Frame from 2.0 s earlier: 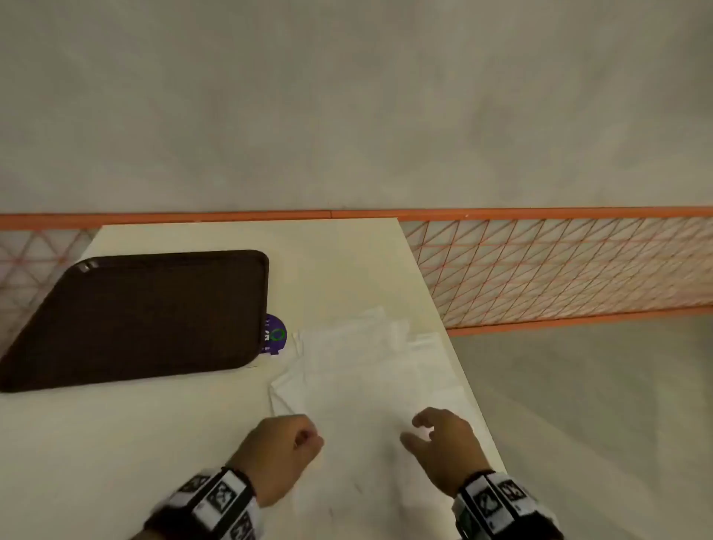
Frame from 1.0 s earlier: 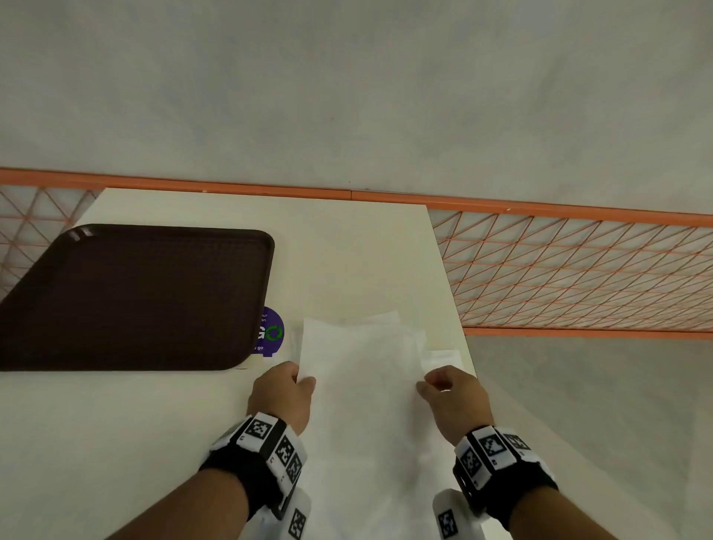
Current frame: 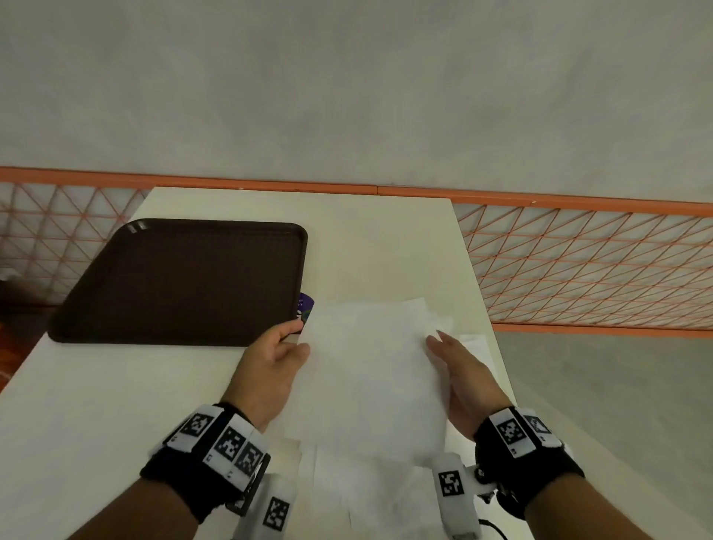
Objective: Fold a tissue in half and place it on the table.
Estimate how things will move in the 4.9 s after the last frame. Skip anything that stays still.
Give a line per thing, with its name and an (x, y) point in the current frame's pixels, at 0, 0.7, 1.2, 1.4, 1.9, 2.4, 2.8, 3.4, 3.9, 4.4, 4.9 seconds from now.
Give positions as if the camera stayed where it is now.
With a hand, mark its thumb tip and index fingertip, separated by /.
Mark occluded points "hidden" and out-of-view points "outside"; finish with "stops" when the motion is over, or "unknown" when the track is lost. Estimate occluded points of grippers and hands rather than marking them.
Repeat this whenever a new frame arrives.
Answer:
white tissue: (365, 379) (356, 376) (358, 367) (360, 361) (374, 413) (364, 405) (365, 408) (365, 402) (385, 302) (390, 276) (388, 281)
left hand: (309, 344)/(308, 321) (303, 361)/(300, 332) (298, 342)/(301, 333) (300, 344)/(304, 339) (317, 374)/(321, 375) (357, 398)/(342, 381) (351, 400)/(335, 365) (339, 391)/(329, 381) (344, 295)/(343, 301) (354, 277)/(341, 270) (351, 325)/(342, 327)
right hand: (424, 340)/(421, 334) (414, 375)/(417, 351) (418, 365)/(425, 355) (418, 367)/(425, 366) (422, 380)/(423, 385) (369, 413)/(376, 371) (390, 399)/(403, 378) (387, 380)/(398, 396) (427, 306)/(429, 310) (423, 276)/(428, 286) (399, 353)/(408, 345)

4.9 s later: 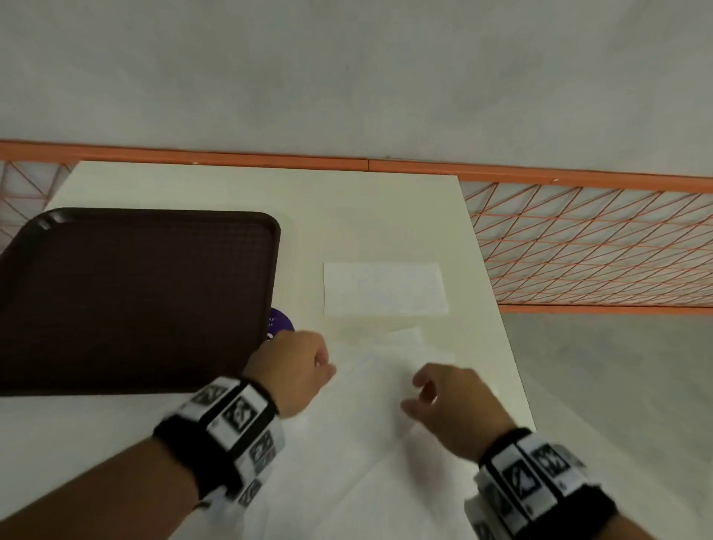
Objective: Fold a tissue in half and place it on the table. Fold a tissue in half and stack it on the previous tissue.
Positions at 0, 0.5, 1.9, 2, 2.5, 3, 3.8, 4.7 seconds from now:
white tissue: (351, 434) (364, 452) (359, 538) (362, 532) (372, 528) (384, 532) (391, 507) (390, 432)
left hand: (337, 364)/(325, 365) (343, 454)/(330, 415) (280, 460)/(281, 413) (285, 468)/(288, 433) (285, 478)/(290, 470) (323, 477)/(318, 456) (355, 514)/(330, 448) (326, 419)/(332, 426)
right hand: (400, 400)/(411, 384) (396, 433)/(410, 420) (435, 505)/(473, 428) (442, 506)/(461, 453) (472, 510)/(478, 525) (449, 486)/(458, 475) (417, 511)/(436, 468) (451, 425)/(444, 421)

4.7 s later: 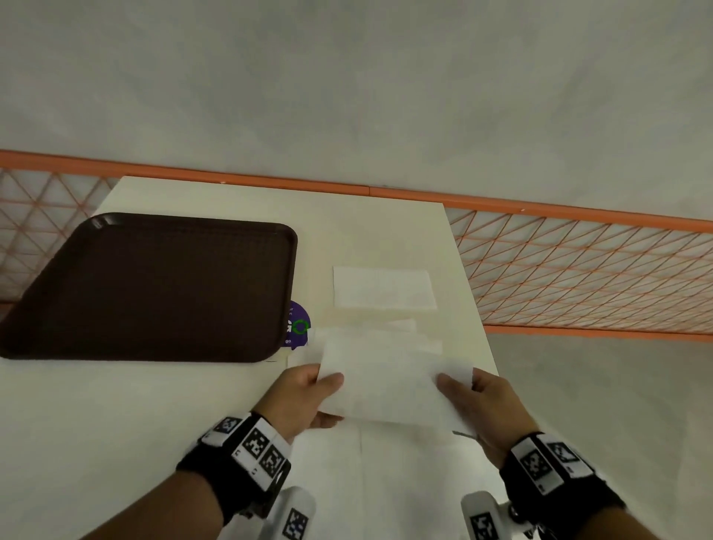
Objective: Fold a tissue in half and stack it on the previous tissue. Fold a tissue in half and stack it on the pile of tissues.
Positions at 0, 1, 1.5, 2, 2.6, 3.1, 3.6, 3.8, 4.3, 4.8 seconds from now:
white tissue: (392, 383) (387, 285) stops
white tissue: hidden hidden (386, 379) (382, 403) (392, 426) (379, 409) (371, 410) (377, 414) (386, 397) (379, 444)
left hand: (343, 373)/(346, 381) (346, 274)/(336, 292) (355, 295)/(339, 299) (366, 394)/(354, 378) (378, 408)/(363, 410) (328, 366)/(325, 378) (335, 379)/(321, 352) (338, 404)/(337, 371) (334, 384)/(339, 377) (330, 400)/(330, 395)
right hand: (439, 377)/(433, 378) (417, 283)/(426, 293) (417, 313)/(427, 309) (391, 413)/(396, 377) (393, 415)/(401, 401) (431, 409)/(423, 386) (419, 415)/(428, 366) (422, 412)/(423, 389) (435, 407)/(439, 407) (429, 414)/(436, 421)

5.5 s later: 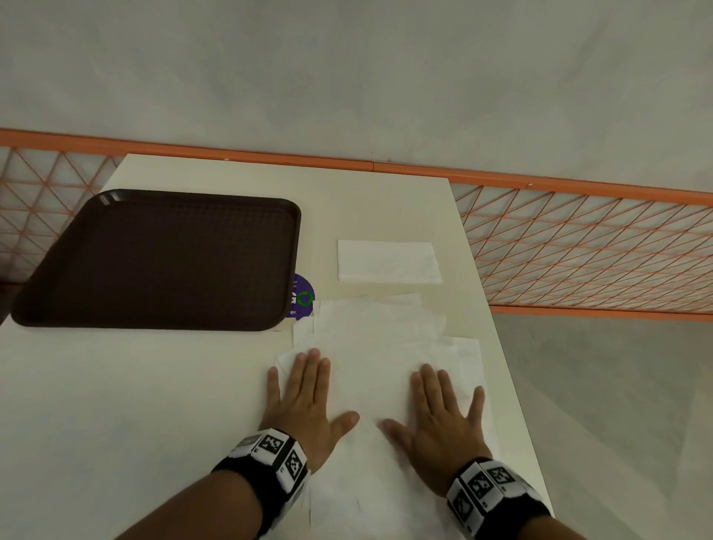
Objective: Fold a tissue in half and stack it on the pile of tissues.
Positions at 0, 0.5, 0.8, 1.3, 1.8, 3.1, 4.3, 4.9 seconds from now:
white tissue: (373, 406) (367, 407) (384, 407) (406, 350) (404, 291) (386, 258) stops
white tissue: hidden hidden hidden hidden hidden (394, 352) (379, 396) (381, 383)
left hand: (352, 407)/(321, 356) (366, 407)/(334, 344) (357, 392)/(354, 392) (354, 357)/(352, 363) (356, 316)/(355, 326) (351, 318)/(342, 312) (359, 366)/(358, 350) (330, 342)/(340, 356)
right hand: (390, 415)/(420, 384) (380, 398)/(381, 383) (412, 395)/(413, 392) (458, 350)/(449, 349) (447, 292)/(447, 298) (424, 251)/(446, 260) (398, 393)/(396, 366) (428, 369)/(418, 380)

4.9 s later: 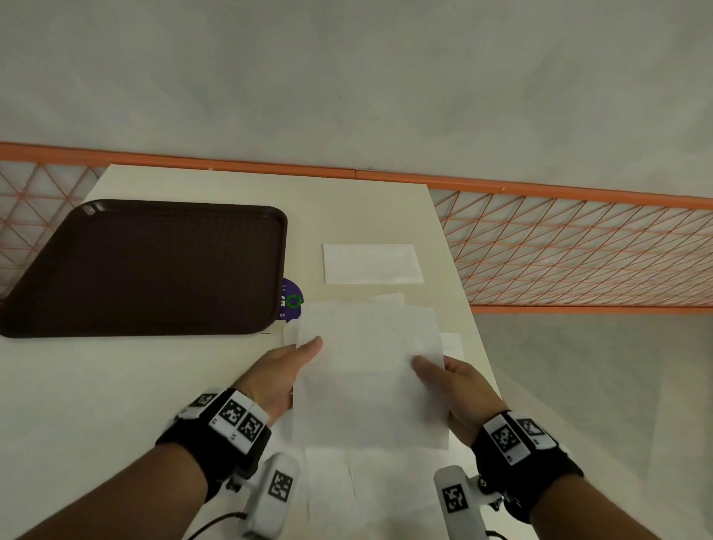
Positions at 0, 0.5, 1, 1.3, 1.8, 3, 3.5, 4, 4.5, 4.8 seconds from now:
white tissue: (370, 376) (356, 384) (359, 372) (367, 369) (364, 394) (371, 409) (384, 376) (385, 306) (374, 251) (372, 259)
left hand: (321, 340)/(330, 353) (317, 348)/(297, 314) (313, 359)/(319, 353) (318, 336)/(322, 334) (304, 356)/(300, 348) (362, 413)/(329, 359) (340, 359)/(335, 361) (334, 336)/(334, 346) (334, 350)/(330, 347) (332, 344)/(329, 342)
right hand: (414, 361)/(405, 372) (400, 382)/(411, 334) (401, 374)/(399, 370) (413, 360)/(412, 365) (411, 379)/(423, 365) (391, 390)/(386, 389) (428, 358)/(420, 358) (425, 302)/(423, 309) (406, 238)/(407, 244) (404, 243)/(406, 252)

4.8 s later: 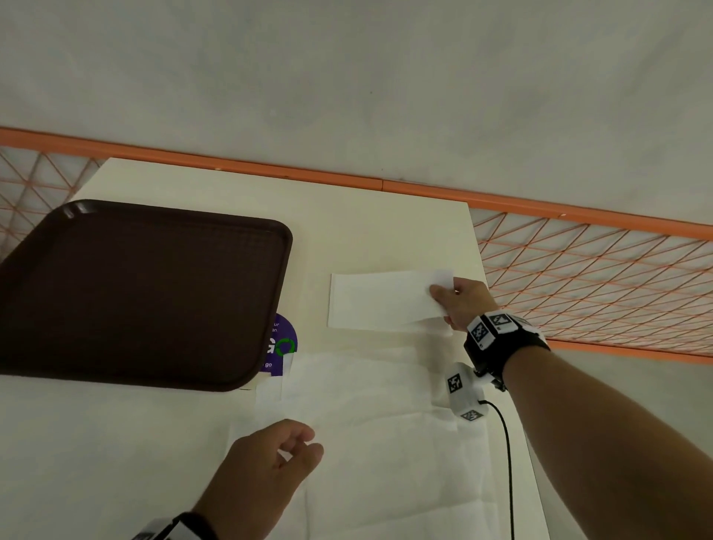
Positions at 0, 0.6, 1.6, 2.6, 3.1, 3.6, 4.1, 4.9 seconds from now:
white tissue: (384, 445) (384, 445) (366, 440) (361, 448) (362, 448) (374, 437) (379, 445) (356, 480)
left hand: (319, 432)/(317, 423) (318, 426)/(312, 417) (335, 469)/(323, 414) (296, 418)/(297, 429) (311, 421)/(300, 383) (308, 429)/(312, 418) (305, 421)/(311, 409) (331, 506)/(298, 430)
right hand: (433, 284)/(434, 294) (425, 291)/(458, 284) (382, 483)/(394, 446) (419, 454)/(431, 417) (415, 465)/(425, 421) (441, 465)/(449, 460) (463, 455)/(459, 461) (370, 524)/(410, 449)

